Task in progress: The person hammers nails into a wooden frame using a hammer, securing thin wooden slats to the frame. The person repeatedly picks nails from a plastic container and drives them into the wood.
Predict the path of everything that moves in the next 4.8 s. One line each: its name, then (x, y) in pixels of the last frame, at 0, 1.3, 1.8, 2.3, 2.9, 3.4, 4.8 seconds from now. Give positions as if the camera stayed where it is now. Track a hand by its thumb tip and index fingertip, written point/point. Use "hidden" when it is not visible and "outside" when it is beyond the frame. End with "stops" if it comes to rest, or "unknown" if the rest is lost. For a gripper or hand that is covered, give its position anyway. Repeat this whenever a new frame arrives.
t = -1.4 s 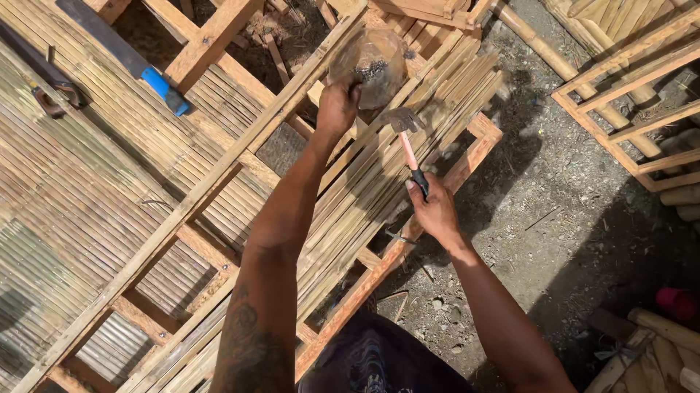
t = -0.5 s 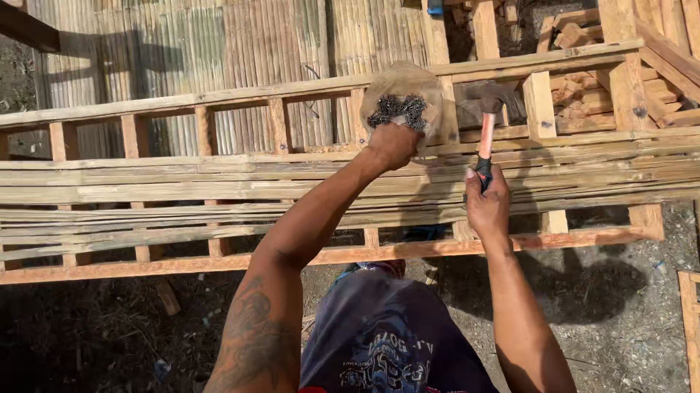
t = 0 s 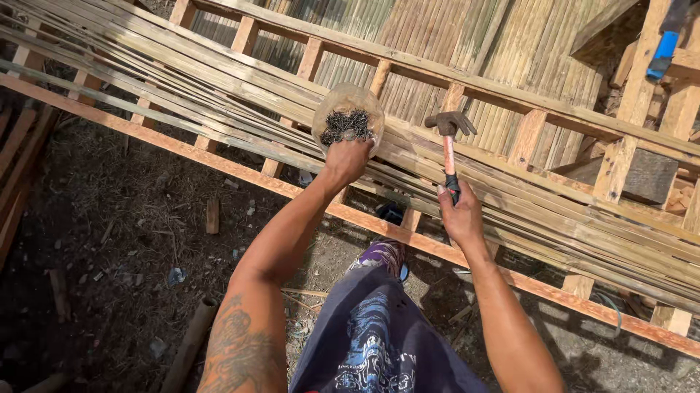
claw hammer with black grip: (448, 157) (269, 39) (251, 2) (237, 1) outside outside outside
clear plastic container of nails: (349, 120) (212, 37) (183, 27) stops
left hand: (364, 151)/(368, 150) (233, 49)/(243, 50) (229, 50)/(233, 57) outside outside outside outside
right hand: (441, 190)/(446, 190) (269, 63)/(280, 65) (248, 27)/(257, 30) (236, 17)/(249, 22) outside outside outside

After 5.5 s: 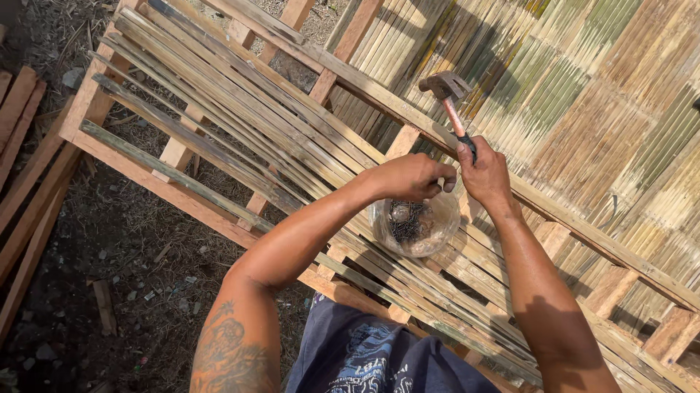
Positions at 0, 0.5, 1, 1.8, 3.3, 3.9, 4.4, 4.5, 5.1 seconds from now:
claw hammer with black grip: (455, 119) (389, 85) (386, 83) (382, 78) (541, 246) outside outside outside outside
clear plastic container of nails: (416, 216) (416, 216) (416, 216) (416, 216) (424, 238) outside outside outside outside
left hand: (431, 189)/(439, 187) (337, 68)/(334, 65) (337, 64)/(334, 61) (321, 85)/(318, 59) (420, 187)/(438, 181) (592, 340)/(622, 342) outside outside outside
right hand: (459, 145)/(468, 150) (400, 110)/(408, 113) (386, 100)/(393, 97) (396, 108)/(403, 110) (533, 269)/(532, 271) outside outside outside outside

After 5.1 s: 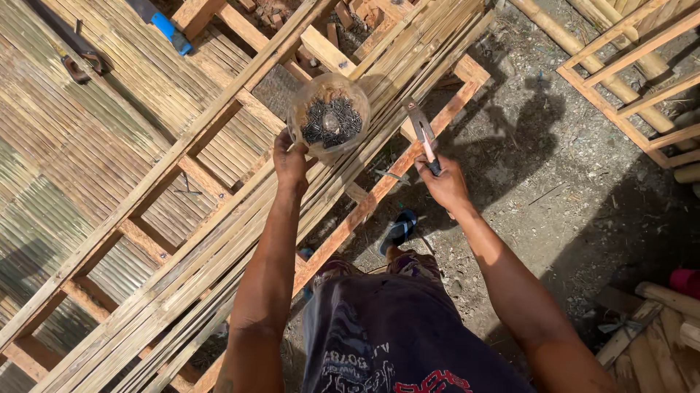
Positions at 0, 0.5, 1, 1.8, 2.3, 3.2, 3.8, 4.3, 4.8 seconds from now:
claw hammer with black grip: (427, 146) (487, 72) (459, 41) outside (459, 2) outside outside outside (483, 3)
clear plastic container of nails: (329, 116) (356, 91) (383, 78) (357, 61) (370, 72) (374, 69) (377, 60) (374, 64) (389, 68)
left hand: (306, 147)/(295, 133) (336, 118)/(317, 110) (363, 107)/(350, 100) (360, 101)/(338, 101) (373, 111)/(349, 112) (375, 108)/(351, 108) (376, 101)/(352, 100) (375, 104)/(351, 103) (378, 99)/(356, 97)
right hand: (420, 169)/(419, 166) (471, 96)/(471, 91) (467, 58)/(468, 43) (475, 19)/(477, 4) (475, 20)/(467, 6) (472, 14)/outside (477, 22)/(476, 12) (477, 16)/(482, 9) (491, 25)/(490, 16)

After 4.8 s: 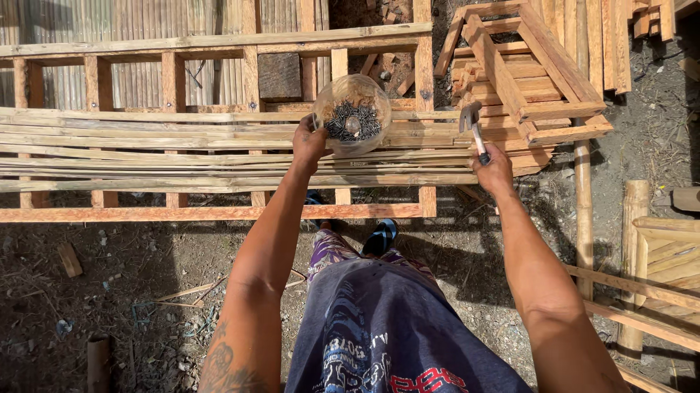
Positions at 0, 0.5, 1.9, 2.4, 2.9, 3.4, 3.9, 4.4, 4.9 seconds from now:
claw hammer with black grip: (478, 138) (484, 140) (468, 132) (477, 128) (483, 123) (495, 136) (551, 122) (559, 113) (370, 129)
clear plastic container of nails: (352, 115) (353, 114) (350, 107) (351, 107) (349, 107) (347, 112) (374, 130) (369, 117) (369, 117)
long thin bamboo slat: hidden hidden hidden hidden hidden hidden (268, 163) (249, 172) (240, 177)
left hand: (325, 130)/(315, 115) (325, 127)/(315, 111) (324, 124)/(317, 109) (324, 128)/(316, 110) (324, 130)/(317, 114) (320, 133)/(305, 103) (348, 138)/(333, 121) (311, 181)/(294, 154) (296, 167)/(296, 157)
right hand: (470, 160)/(476, 153) (468, 164)/(476, 158) (462, 155)/(469, 153) (462, 148)/(472, 143) (462, 149)/(472, 141) (467, 155)/(481, 148) (505, 150)/(521, 136) (517, 138)/(533, 123) (378, 157)/(378, 133)

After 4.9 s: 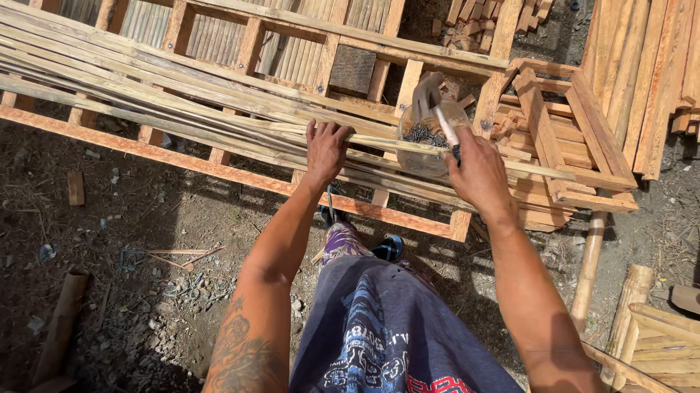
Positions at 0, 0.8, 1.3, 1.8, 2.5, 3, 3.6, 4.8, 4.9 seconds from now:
claw hammer with black grip: (446, 128) (338, 97) (337, 91) (350, 64) outside (432, 1) (489, 71) (490, 80) (491, 78)
long thin bamboo slat: (295, 130) (267, 103) (277, 103) (278, 64) outside (244, 14) (280, 13) (333, 17) (333, 16)
left hand: (347, 141)/(351, 131) (294, 120)/(286, 122) (292, 116)/(284, 119) (270, 105)/(269, 108) outside (294, 46)/(278, 46) (286, 23)/(271, 25) (429, 44)/(435, 45) (434, 41)/(441, 39)
right hand: (444, 158)/(452, 134) (338, 125)/(346, 111) (334, 123)/(339, 101) (355, 99)/(367, 84) (307, 12)/outside (412, 17)/(432, 4) (473, 78)/(479, 82) stops

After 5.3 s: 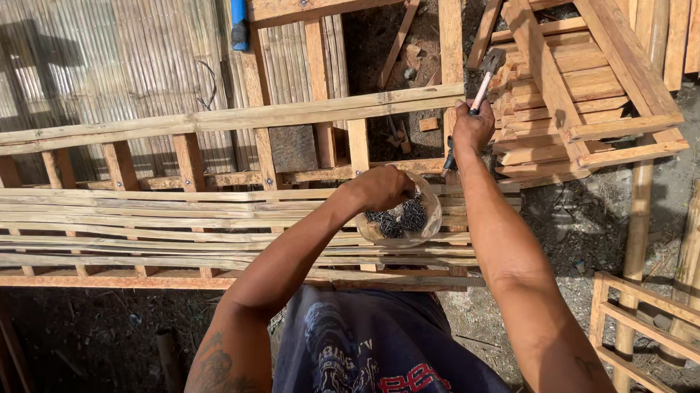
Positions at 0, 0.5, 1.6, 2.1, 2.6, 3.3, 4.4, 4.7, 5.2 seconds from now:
claw hammer with black grip: (481, 93) (482, 90) (457, 92) (455, 99) (454, 97) (464, 140) (477, 144) (496, 164) (478, 136)
long thin bamboo slat: (235, 123) (234, 127) (244, 119) (246, 125) (246, 127) (251, 124) (244, 132) stops
left hand: (405, 195)/(400, 199) (408, 201)/(412, 193) (422, 89)/(421, 84) (420, 94)/(422, 85) (423, 94)/(424, 86) (431, 97)/(433, 91) (407, 151)/(421, 154) (399, 208)/(396, 202) (406, 204)/(400, 207)
right hand: (458, 104)/(466, 106) (459, 102)/(465, 105) (440, 104)/(446, 105) (436, 106)/(443, 108) (435, 104)/(443, 105) (456, 155)/(465, 148) (479, 155)/(492, 136) (484, 176)/(494, 160) (478, 167)/(484, 165)

